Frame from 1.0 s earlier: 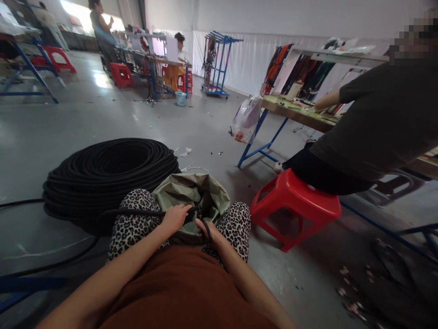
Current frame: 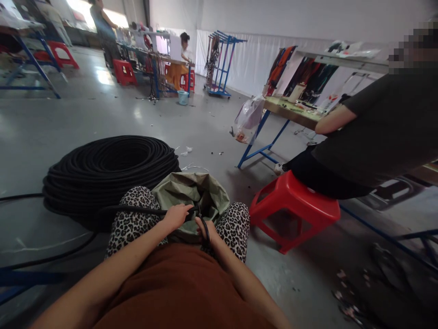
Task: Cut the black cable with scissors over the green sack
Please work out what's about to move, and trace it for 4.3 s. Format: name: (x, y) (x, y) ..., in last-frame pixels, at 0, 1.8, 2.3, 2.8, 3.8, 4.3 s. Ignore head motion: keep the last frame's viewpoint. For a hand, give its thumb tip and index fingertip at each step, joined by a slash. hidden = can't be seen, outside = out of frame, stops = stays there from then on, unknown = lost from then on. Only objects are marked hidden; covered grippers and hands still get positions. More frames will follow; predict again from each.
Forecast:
left hand: (186, 213)/(192, 209) (179, 212)/(185, 209) (180, 209)/(185, 203) (179, 209)/(185, 203) (180, 211)/(186, 206) (179, 212)/(186, 207)

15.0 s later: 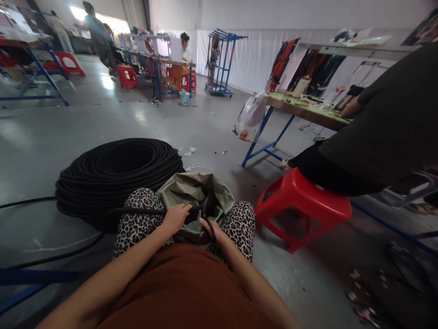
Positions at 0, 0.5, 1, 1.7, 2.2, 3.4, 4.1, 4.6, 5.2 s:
left hand: (186, 214)/(192, 208) (185, 213)/(191, 208) (187, 216)/(193, 210) (188, 214)/(193, 208) (189, 213)/(194, 209) (188, 209)/(193, 204) (187, 209)/(192, 204) (186, 208)/(189, 203) (190, 221)/(193, 218)
right hand: (198, 217)/(201, 228) (197, 218)/(201, 230) (198, 217)/(201, 229) (200, 217)/(202, 230) (200, 219)/(203, 232) (199, 215)/(201, 227) (198, 219)/(201, 228) (199, 218)/(202, 226) (202, 210)/(208, 219)

